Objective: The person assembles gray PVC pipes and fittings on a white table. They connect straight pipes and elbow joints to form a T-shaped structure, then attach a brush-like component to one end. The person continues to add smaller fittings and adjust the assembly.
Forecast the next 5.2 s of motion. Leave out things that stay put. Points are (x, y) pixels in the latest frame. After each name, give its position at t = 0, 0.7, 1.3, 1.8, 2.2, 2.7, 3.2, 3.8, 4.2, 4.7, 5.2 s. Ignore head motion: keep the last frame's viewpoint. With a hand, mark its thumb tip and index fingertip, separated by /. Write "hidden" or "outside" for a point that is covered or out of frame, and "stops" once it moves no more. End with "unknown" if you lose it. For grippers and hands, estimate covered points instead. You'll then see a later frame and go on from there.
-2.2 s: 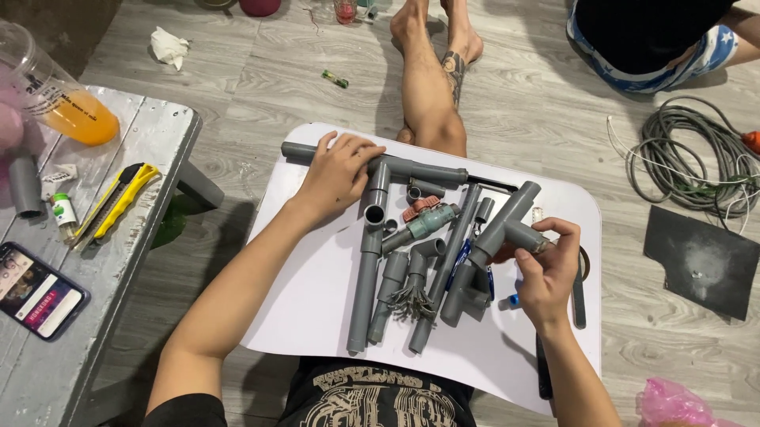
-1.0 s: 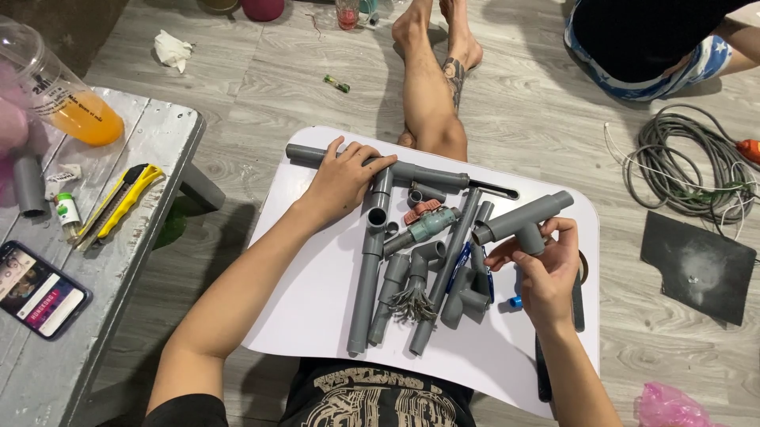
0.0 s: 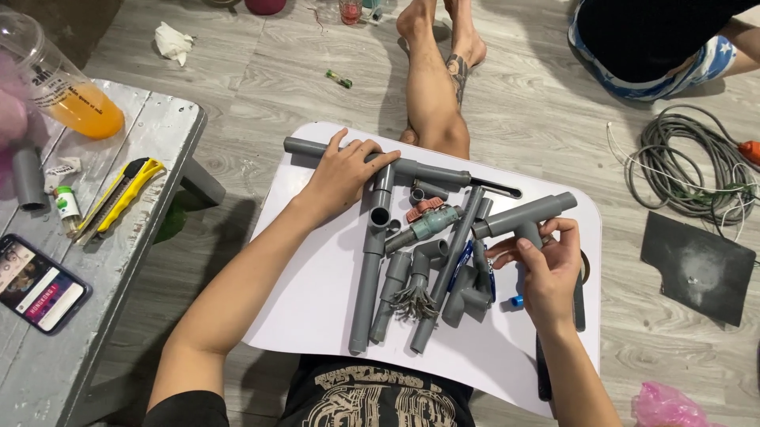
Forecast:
large gray T-shaped PVC pipe assembly: (380, 200) (376, 206) (382, 206) (374, 212) (361, 219) (358, 224) (363, 227) (363, 229) (364, 225) (352, 192) (355, 192)
short gray PVC pipe with tee fitting: (524, 216) (552, 223) (560, 214) (550, 219) (529, 224) (518, 229) (521, 227) (524, 228) (528, 226) (479, 159) (473, 159)
left hand: (363, 170)/(395, 154) (374, 166)/(400, 149) (383, 155)/(411, 147) (383, 160)/(413, 149) (396, 175)/(392, 153) (394, 184)/(384, 166) (395, 187)/(390, 165) (398, 189)/(388, 171) (400, 185)/(388, 167) (358, 143)/(363, 141) (346, 155)/(365, 145)
right hand: (528, 242)/(547, 230) (540, 234)/(562, 214) (574, 231)/(570, 196) (565, 232)/(552, 202) (542, 239)/(529, 208) (520, 243)/(512, 215) (525, 237)/(515, 212) (531, 237)/(519, 212) (539, 234)/(524, 204) (489, 246)/(484, 237) (465, 254)/(459, 252)

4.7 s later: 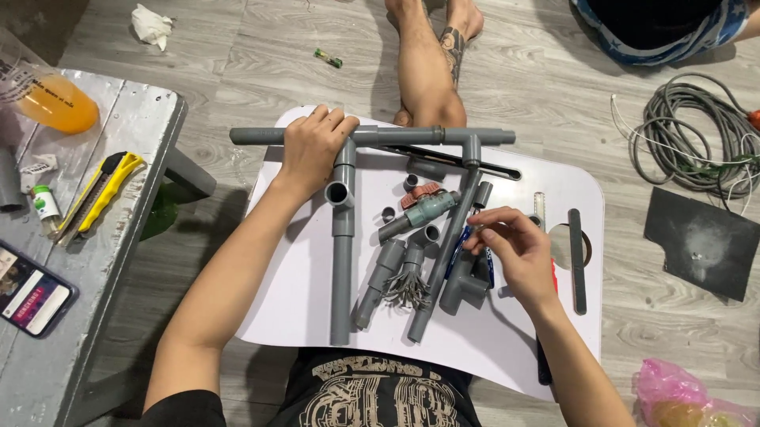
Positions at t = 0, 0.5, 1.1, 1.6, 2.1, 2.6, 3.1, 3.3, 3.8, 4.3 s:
large gray T-shaped PVC pipe assembly: (343, 178) (347, 178) (348, 176) (349, 178) (345, 178) (339, 197) (338, 204) (340, 209) stops
short gray PVC pipe with tee fitting: (475, 138) (469, 138) (468, 138) (467, 140) (468, 141) (507, 180) (503, 199) (503, 206) (497, 212) (498, 212)
gray PVC elbow with frayed brush end: (412, 264) (412, 264) (412, 264) (412, 266) (431, 270) (583, 243) (573, 257) (560, 260) (549, 262) (548, 264)
left hand: (347, 126)/(352, 123) (336, 139)/(355, 127) (334, 141)/(353, 127) (334, 141)/(354, 130) (344, 133)/(359, 124) (364, 140)/(376, 123) (364, 143)/(381, 132) (371, 154)/(384, 136) (375, 161)/(382, 146) (376, 166)/(383, 147)
right hand: (486, 230)/(481, 220) (461, 239)/(455, 237) (452, 260)/(448, 260) (446, 252)/(416, 230) (456, 257)/(454, 233) (594, 216)/(592, 195) (564, 228)/(566, 203) (546, 226)/(543, 207) (518, 229)/(520, 205) (525, 226)/(525, 207)

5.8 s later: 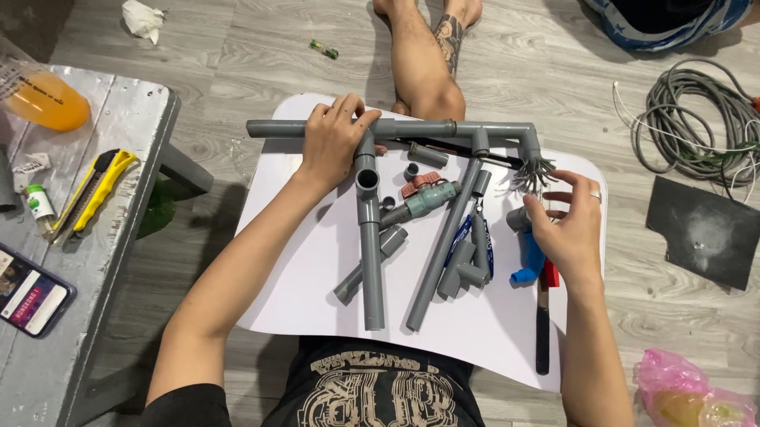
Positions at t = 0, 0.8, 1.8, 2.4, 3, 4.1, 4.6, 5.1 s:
large gray T-shaped PVC pipe assembly: (366, 166) (387, 153) (378, 158) stops
short gray PVC pipe with tee fitting: (483, 130) (506, 150) (498, 152) stops
gray PVC elbow with frayed brush end: (531, 153) (551, 177) (546, 182) stops
short gray PVC pipe with stepped coupling: (380, 254) (380, 254) (394, 303) (387, 318) (386, 304) (391, 294) stops
small gray PVC sleeve: (411, 171) (411, 171) (411, 171) (409, 170) hidden (454, 234) (456, 235) (451, 231)
small split gray PVC piece: (388, 203) hidden hidden hidden hidden (440, 234) stops
left hand: (381, 128)/(381, 113) (361, 130)/(401, 108) (378, 213)/(406, 192) (397, 196)/(408, 178) (404, 176)/(413, 165) (444, 240)/(456, 231) (446, 239)/(450, 227) (444, 236)/(457, 211)
right hand: (525, 198)/(552, 171) (540, 202)/(562, 191) (414, 294)/(411, 281) (399, 296)/(384, 291) (403, 296)/(383, 283) (448, 243)/(468, 218) (462, 236)/(461, 225) (455, 239)/(461, 221)

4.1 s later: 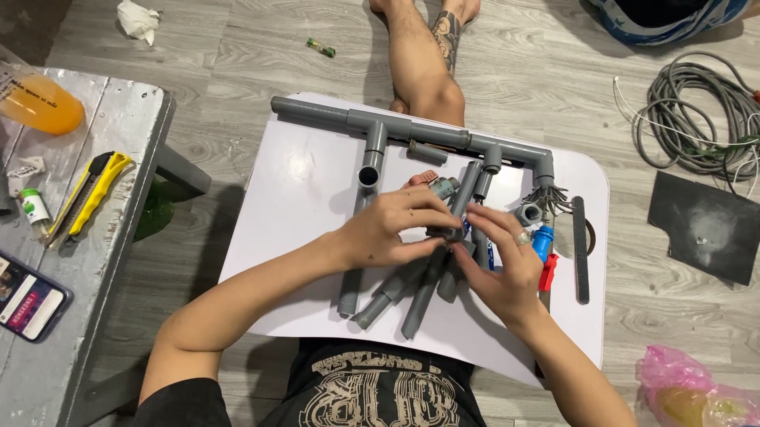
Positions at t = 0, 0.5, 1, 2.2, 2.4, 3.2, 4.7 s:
small gray PVC sleeve: (452, 232) (455, 233) (449, 229) (459, 238) (456, 243) (459, 252) (470, 247)
small split gray PVC piece: (438, 231) (441, 231) (439, 226) (455, 238) (454, 242) (457, 252) (450, 242)
left hand: (443, 238)/(454, 228) (445, 237)/(448, 225) (442, 234)/(455, 208) (455, 247)/(459, 219) (453, 248)/(455, 224) (455, 256)/(430, 250) (447, 246)/(453, 233)
right hand: (447, 241)/(466, 216) (461, 234)/(459, 223) (454, 237)/(459, 219) (457, 247)/(469, 228) (452, 247)/(462, 231) (452, 260)/(465, 246) (465, 253)/(463, 234)

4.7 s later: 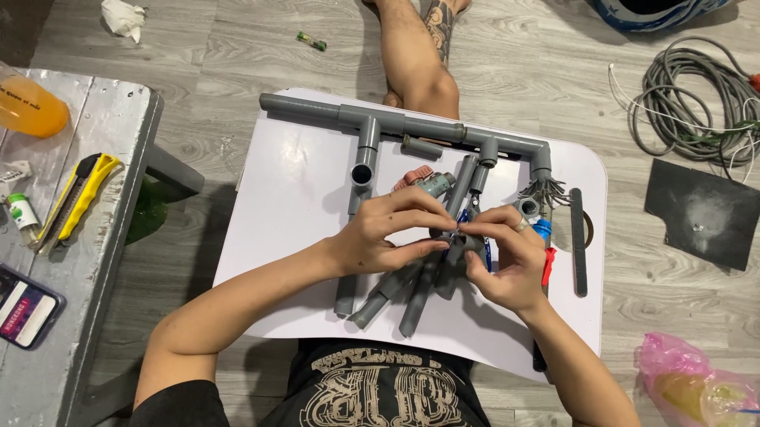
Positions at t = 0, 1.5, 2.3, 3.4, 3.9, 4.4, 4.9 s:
right hand: (462, 248)/(460, 229) (452, 249)/(461, 230) (449, 250)/(463, 224) (455, 235)/(462, 223) stops

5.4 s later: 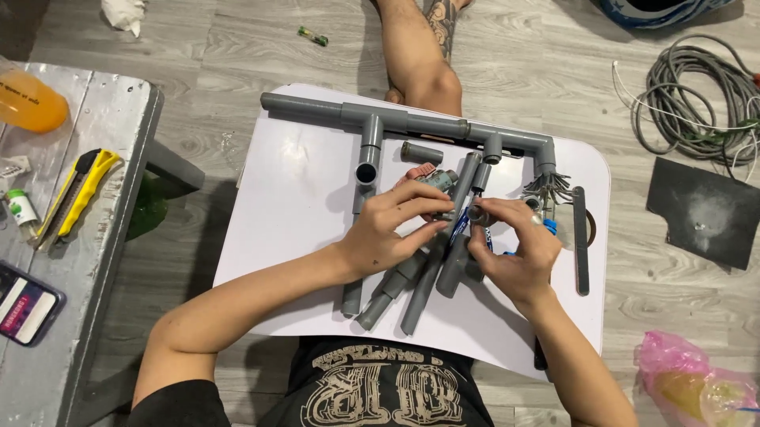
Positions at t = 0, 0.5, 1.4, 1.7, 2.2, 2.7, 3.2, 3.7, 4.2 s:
small gray PVC sleeve: (479, 215) (470, 227) (470, 226) (470, 227) (467, 230) stops
left hand: (448, 219)/(456, 206) (447, 230)/(456, 219) (448, 226)/(451, 211) (446, 227)/(454, 217) (446, 231)/(454, 222) stops
right hand: (476, 215)/(481, 204) (461, 227)/(468, 214) (464, 224)/(471, 215) (454, 231)/(466, 213) (454, 240)/(459, 214) (454, 241)/(458, 217) (454, 243)/(460, 219) (454, 239)/(458, 224) (457, 236)/(459, 226)

